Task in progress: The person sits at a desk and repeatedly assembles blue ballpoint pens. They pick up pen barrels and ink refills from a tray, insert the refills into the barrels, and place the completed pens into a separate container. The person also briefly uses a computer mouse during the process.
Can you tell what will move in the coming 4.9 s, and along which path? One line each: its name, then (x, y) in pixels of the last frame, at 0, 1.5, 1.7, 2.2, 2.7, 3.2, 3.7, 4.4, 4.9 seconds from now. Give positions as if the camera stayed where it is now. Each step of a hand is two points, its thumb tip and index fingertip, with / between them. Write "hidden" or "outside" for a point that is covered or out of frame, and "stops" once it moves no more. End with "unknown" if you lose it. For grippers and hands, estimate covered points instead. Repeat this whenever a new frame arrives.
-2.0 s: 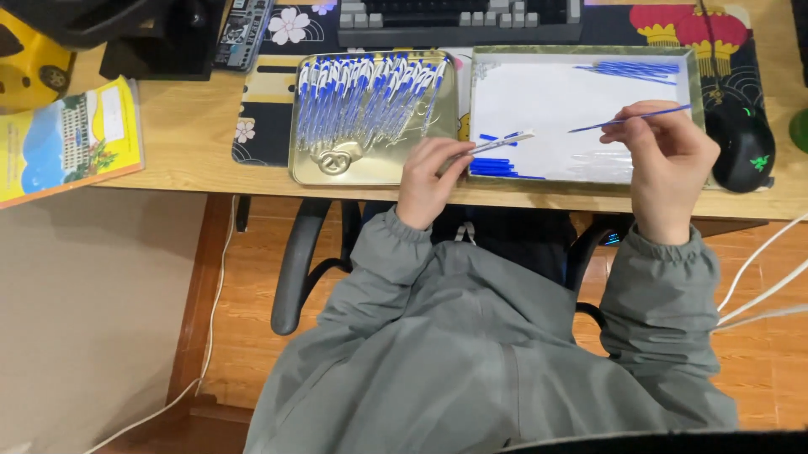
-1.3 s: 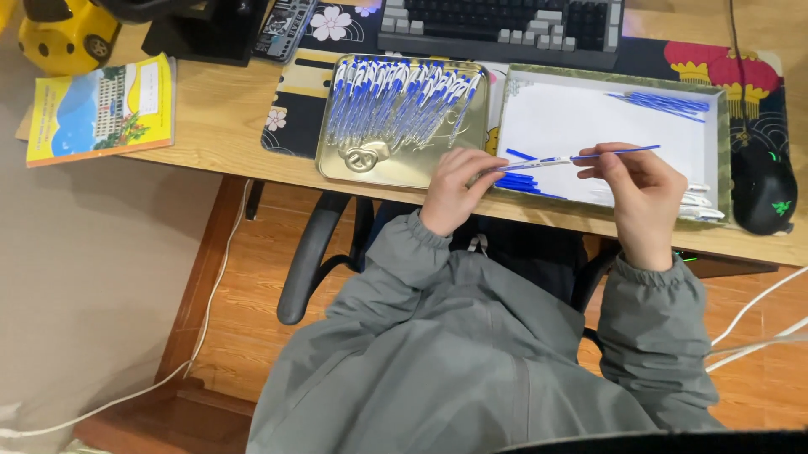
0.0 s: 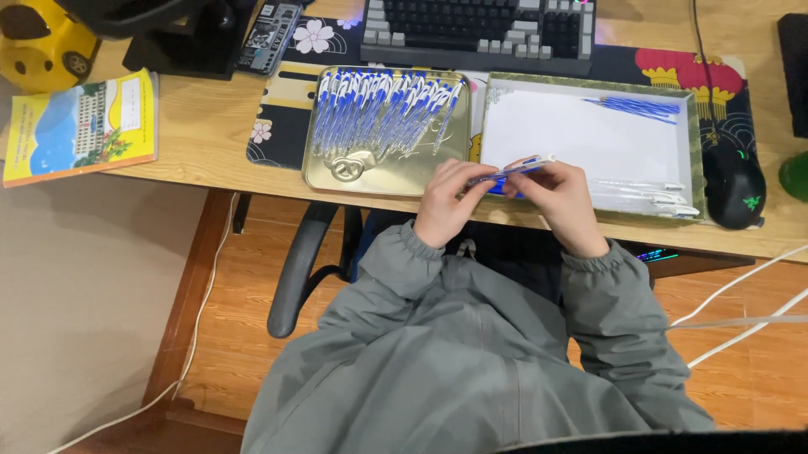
clear pen barrel with white clip: (513, 169) (517, 171) (517, 168) (517, 172) (516, 175) (510, 162) (514, 162) (520, 161) (539, 179)
blue pen plunger: hidden (582, 161) (582, 161) (578, 164) (572, 167) (559, 148) (550, 151) (553, 144) (581, 160)
left hand: (491, 182)/(496, 170) (488, 181)/(493, 170) (487, 180)/(492, 170) (488, 182)/(493, 171) (488, 182)/(494, 171) (483, 177)/(486, 164) (483, 178)/(488, 166) (493, 183)/(493, 169) (513, 197)/(516, 181)
right hand: (503, 176)/(502, 176) (568, 164)/(570, 155) (565, 165)/(568, 158) (567, 166)/(564, 162) (557, 170)/(555, 163) (579, 161)/(574, 135) (563, 171)/(554, 140) (552, 173)/(556, 135) (523, 175)/(521, 192)

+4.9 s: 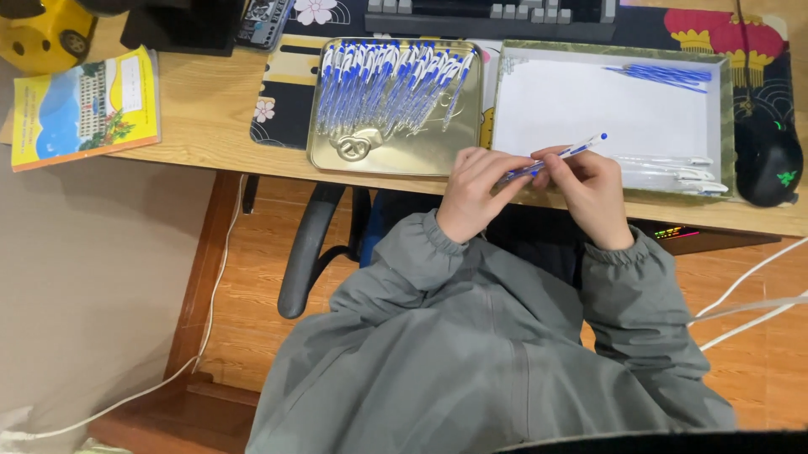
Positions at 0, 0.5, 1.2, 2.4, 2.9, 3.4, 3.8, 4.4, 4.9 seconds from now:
clear pen barrel with white clip: (555, 158) (590, 150) (548, 181) (507, 163) (511, 169) (508, 166) (508, 168) (426, 119) hidden
blue pen plunger: (602, 136) (606, 98) (527, 135) (474, 135) (476, 144) (472, 136) (476, 138) hidden hidden
left hand: (527, 177)/(531, 160) (523, 176)/(532, 166) (513, 169)/(516, 133) (485, 149)/(478, 121) (508, 164)/(512, 156) (507, 163)/(475, 110) (502, 164)/(480, 115) (425, 112)/(431, 101) (382, 72)/(364, 67)
right hand: (539, 153)/(536, 171) (587, 143)/(569, 149) (540, 179)/(531, 188) (531, 192)/(516, 181) (540, 188)/(529, 199) (537, 191)/(518, 185) (533, 192)/(516, 183) (545, 188)/(527, 174) (557, 176)/(538, 170)

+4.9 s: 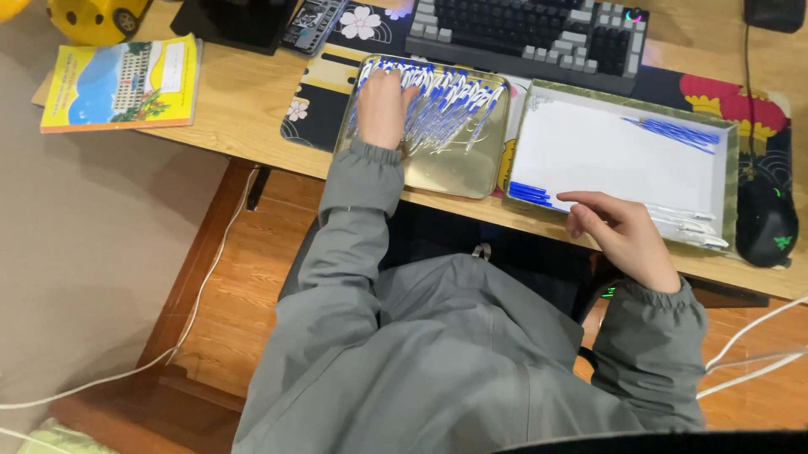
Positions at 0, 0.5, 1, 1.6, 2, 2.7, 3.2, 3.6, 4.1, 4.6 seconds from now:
clear pen barrel with white clip: hidden hidden (671, 214) (675, 188) (573, 198) (525, 148) (530, 146) (529, 149) (531, 149) (542, 173)
left hand: (418, 91)/(401, 85) (541, 196)/(540, 186) (543, 199)/(538, 192) (542, 199)/(539, 193) (550, 206)/(557, 178) (499, 165)/(507, 152) (507, 164)/(509, 152) (507, 165)/(509, 153) (507, 167)/(509, 154) (516, 177)/(524, 163)
right hand: (576, 208)/(558, 201) (671, 193)/(673, 195) (664, 210)/(666, 209) (687, 195)/(683, 193) (590, 205)/(585, 195) (555, 114)/(551, 95) (562, 108)/(554, 106) (558, 102)/(556, 102) (568, 119)/(567, 118) (605, 172)/(610, 163)

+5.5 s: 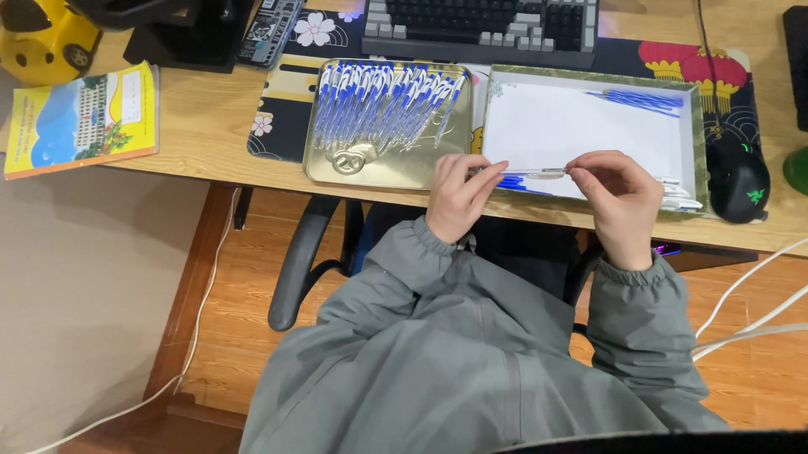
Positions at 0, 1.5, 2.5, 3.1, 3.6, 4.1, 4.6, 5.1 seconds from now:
clear pen barrel with white clip: (526, 173) (527, 175) (516, 168) (510, 165) (512, 167) (502, 160) (500, 170) (484, 193)
thin blue ink refill: hidden hidden hidden hidden hidden (663, 98) (670, 132) (595, 158)
left hand: (498, 176)/(505, 162) (502, 178)/(506, 169) (502, 176)/(505, 163) (501, 172)/(500, 158) (502, 174)/(500, 161) (490, 173)/(492, 157) stops
right hand: (569, 168)/(577, 164) (561, 171)/(569, 169) (585, 134)/(583, 125) (653, 112)/(661, 117) (652, 110)/(664, 101) (656, 115)/(642, 110) (666, 129)/(663, 125) (586, 173)/(572, 172)

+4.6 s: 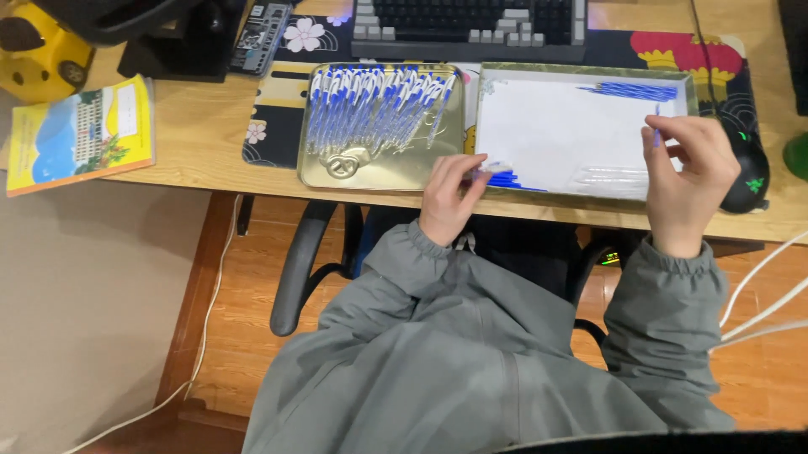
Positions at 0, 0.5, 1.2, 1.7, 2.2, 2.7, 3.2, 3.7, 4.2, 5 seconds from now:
clear pen barrel with white clip: (489, 169) (474, 193) (504, 179) (510, 180) (505, 179) (491, 171) stops
thin blue ink refill: (656, 125) (582, 154) (575, 160) (613, 168) (549, 179) hidden hidden hidden hidden hidden
blue pen plunger: hidden hidden hidden hidden hidden hidden hidden hidden (521, 147) (554, 164)
left hand: (486, 177)/(481, 156) (489, 178)/(478, 156) (498, 186)/(508, 165) (504, 188)/(512, 171) (502, 187)/(507, 168) (490, 179)/(494, 161) stops
right hand: (652, 123)/(649, 119) (574, 170)/(559, 169) (566, 161)/(547, 180) (601, 157)/(571, 174) (529, 177)/(520, 163) (510, 172)/(500, 156) (505, 176)/(497, 162) (502, 177)/(496, 160) (521, 150)/(510, 139) (548, 161)/(534, 147)

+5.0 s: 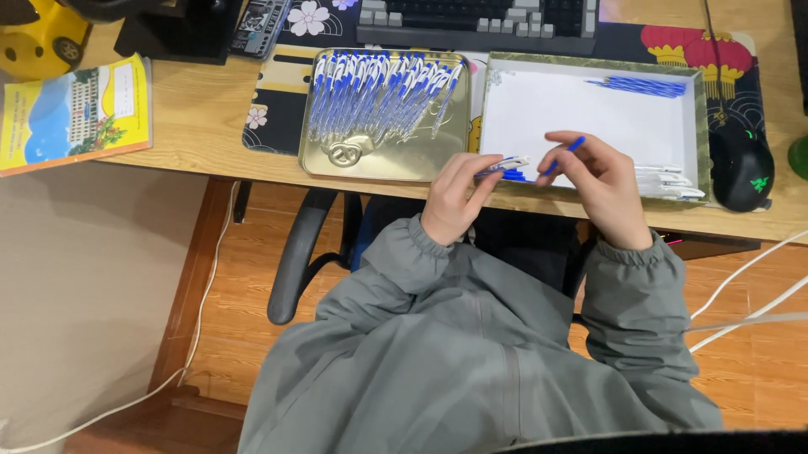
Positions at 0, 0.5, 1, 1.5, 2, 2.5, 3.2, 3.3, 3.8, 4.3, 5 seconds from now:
clear pen barrel with white clip: (499, 165) (504, 165) (504, 164) (516, 172) (516, 175) (512, 175) (511, 170) (511, 169) (510, 172) (505, 164) (507, 165)
blue pen plunger: (564, 156) (564, 149) (593, 133) (572, 149) (568, 148) (564, 150) (562, 154) (560, 153) (556, 159) (547, 147) (533, 157)
right hand: (558, 153)/(544, 138) (563, 157)/(554, 136) (586, 141)/(591, 128) (550, 152)/(556, 155) (545, 154)/(549, 156) (542, 155)/(548, 155) (540, 155)/(547, 154) (538, 157)/(545, 156) (528, 163)/(536, 157) (563, 141)/(559, 133) (532, 160)/(530, 154)

